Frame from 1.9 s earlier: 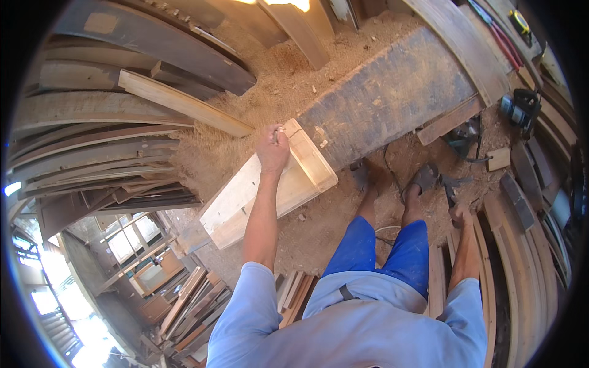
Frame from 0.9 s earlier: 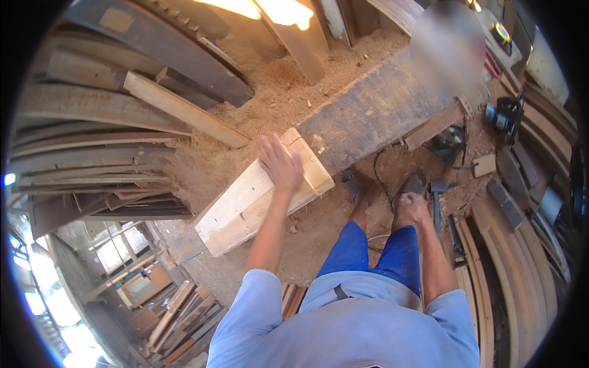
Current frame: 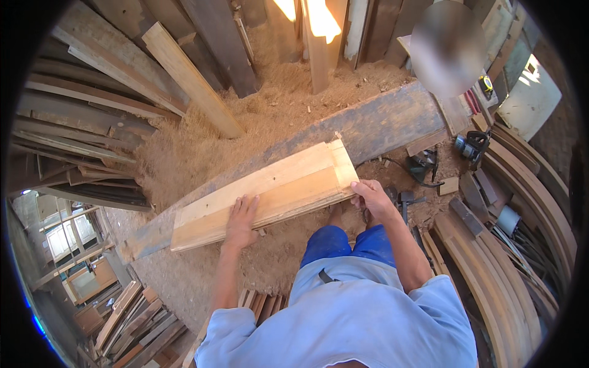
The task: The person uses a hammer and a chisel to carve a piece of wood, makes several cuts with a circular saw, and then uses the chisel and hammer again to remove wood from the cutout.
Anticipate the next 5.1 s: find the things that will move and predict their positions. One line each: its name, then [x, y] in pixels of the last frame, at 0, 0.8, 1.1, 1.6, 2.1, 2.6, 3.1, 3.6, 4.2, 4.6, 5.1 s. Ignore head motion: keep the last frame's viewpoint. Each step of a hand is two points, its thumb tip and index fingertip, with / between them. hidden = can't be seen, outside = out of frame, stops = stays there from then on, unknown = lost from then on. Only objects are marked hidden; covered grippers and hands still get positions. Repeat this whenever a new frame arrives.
pale wooden board: [269, 195] [273, 192] [299, 215] [307, 189] [331, 159] [335, 156] [340, 147] [331, 146] stops
wooden T-shaped saw guide: [451, 109] [451, 109] [451, 109] [451, 109] [460, 74] [467, 59] [471, 67] [410, 114] [400, 102] stops
left hand: [254, 230]/[255, 196] [260, 185]/[245, 178] [277, 212]/[265, 206] [287, 178]/[275, 181] [328, 132]/[315, 138] [342, 195]/[347, 151] [349, 184]/[364, 143] [370, 183]/[367, 142] [371, 181]/[393, 162] stops
right hand: [353, 182]/[349, 192] [364, 172]/[356, 160] [358, 145]/[355, 136] [432, 130]/[433, 137] [467, 124]/[465, 130] [476, 131]/[468, 135] [478, 147]/[467, 146] [421, 168]/[410, 166] [403, 156]/[395, 154] stops

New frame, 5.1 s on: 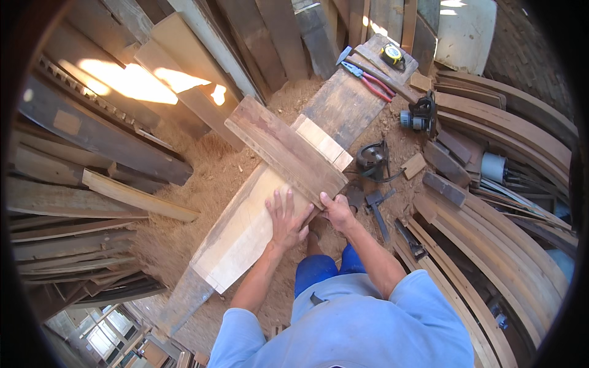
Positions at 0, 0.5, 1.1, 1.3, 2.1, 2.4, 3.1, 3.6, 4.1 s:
teal circular saw: [372, 160] [372, 160] [372, 160] [372, 160] [379, 166] [393, 162] [412, 224] [402, 223] [367, 221]
left hand: [304, 227]/[314, 205] [300, 230]/[310, 207] [301, 228]/[311, 205] [299, 233]/[309, 211] [298, 243]/[299, 234] [296, 241]/[300, 226] [302, 224]/[309, 201] stops
right hand: [321, 193]/[317, 192] [329, 203]/[324, 206] [366, 208]/[370, 207] [362, 204]/[364, 196] [362, 178]/[362, 168] [380, 180]/[382, 170] [411, 230]/[414, 221] [400, 231]/[403, 217] [373, 230]/[374, 215]

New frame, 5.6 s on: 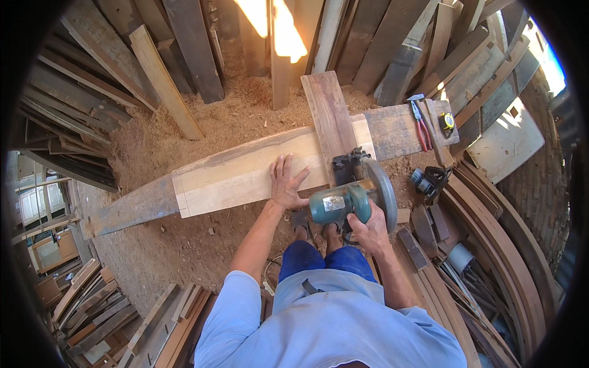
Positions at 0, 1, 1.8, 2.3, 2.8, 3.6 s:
teal circular saw: [354, 196] [359, 191] [390, 215] [362, 201] [352, 183] [347, 165]
right hand: [352, 215]/[354, 206] [355, 209]/[358, 197] [386, 237]/[388, 228] [359, 221]/[362, 213] [349, 203]/[350, 193] [345, 180]/[345, 172]

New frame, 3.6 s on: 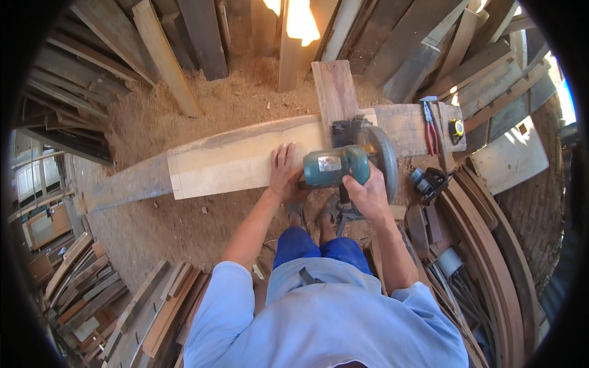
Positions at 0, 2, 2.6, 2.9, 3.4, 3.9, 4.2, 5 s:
teal circular saw: [352, 162] [341, 105] [406, 172] [402, 234] [373, 231] [381, 217] [388, 208] [365, 189]
left hand: [308, 188]/[310, 159] [305, 194]/[311, 159] [304, 190]/[309, 158] [300, 188]/[305, 156] [273, 191]/[294, 163] [282, 195]/[293, 166] [279, 199]/[289, 169] [276, 203]/[288, 175]
right hand: [348, 178]/[349, 169] [335, 100]/[339, 100] [409, 193]/[414, 172] [405, 244]/[408, 238] [376, 233]/[381, 228] [377, 217]/[380, 213] [378, 202]/[379, 200] [359, 185]/[363, 182]

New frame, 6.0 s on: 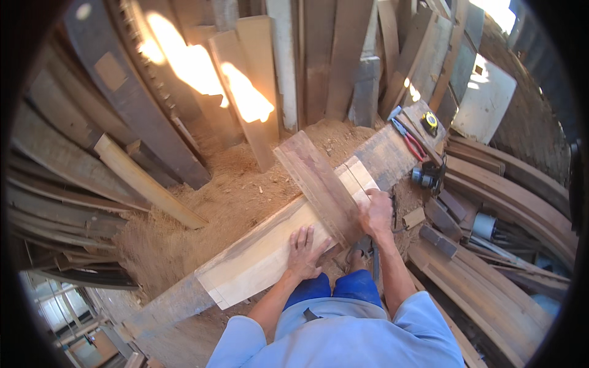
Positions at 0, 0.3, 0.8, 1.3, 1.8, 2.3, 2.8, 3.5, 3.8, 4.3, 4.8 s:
pale wooden board: [285, 237] [287, 238] [290, 232] [292, 234] [282, 238] [282, 246] [293, 241] [300, 232] [305, 230] [298, 226] [295, 236]
wooden T-shaped saw guide: [319, 189] [312, 207] [173, 297] [195, 229] stops
left hand: [320, 269]/[330, 240] [297, 274]/[297, 258] [209, 311]/[202, 311] [214, 274]/[208, 280] [193, 300]/[197, 287] [200, 298]/[206, 297] [203, 295]/[207, 292] [259, 263]/[235, 245] [288, 254]/[268, 242] [283, 224]/[263, 222] [292, 244]/[272, 218]
right hand: [362, 203]/[371, 193] [372, 202]/[390, 186] [370, 197]/[388, 181] [366, 171]/[380, 167] [409, 145]/[401, 139] [418, 149]/[403, 144] [416, 161]/[401, 154] [392, 168]/[380, 165] [388, 169]/[377, 166] [384, 177]/[381, 183] [375, 189]/[378, 188]

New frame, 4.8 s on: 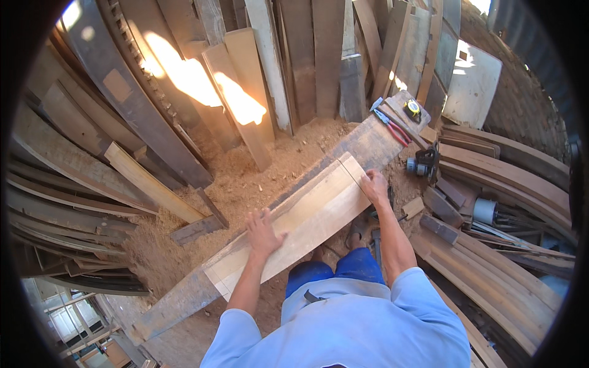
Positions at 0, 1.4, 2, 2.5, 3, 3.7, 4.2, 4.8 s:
pale wooden board: [290, 225] [316, 199] stops
wide metal chisel: hidden [386, 231] [386, 231] [391, 230] [391, 228] [414, 218] [429, 174] [440, 156]
left hand: [288, 234]/[267, 210] [335, 196]/[337, 171] [334, 197]/[329, 171] [337, 198]/[333, 171] [336, 199]/[331, 172] [335, 199]/[334, 174] [328, 198]/[333, 177] [329, 198]/[333, 178]
right hand: [364, 176]/[368, 175] [371, 264]/[370, 266] [367, 250]/[367, 251] [366, 250]/[368, 251] [365, 252]/[368, 252] [384, 253]/[388, 251] [377, 214]/[374, 207] [376, 217]/[374, 210]

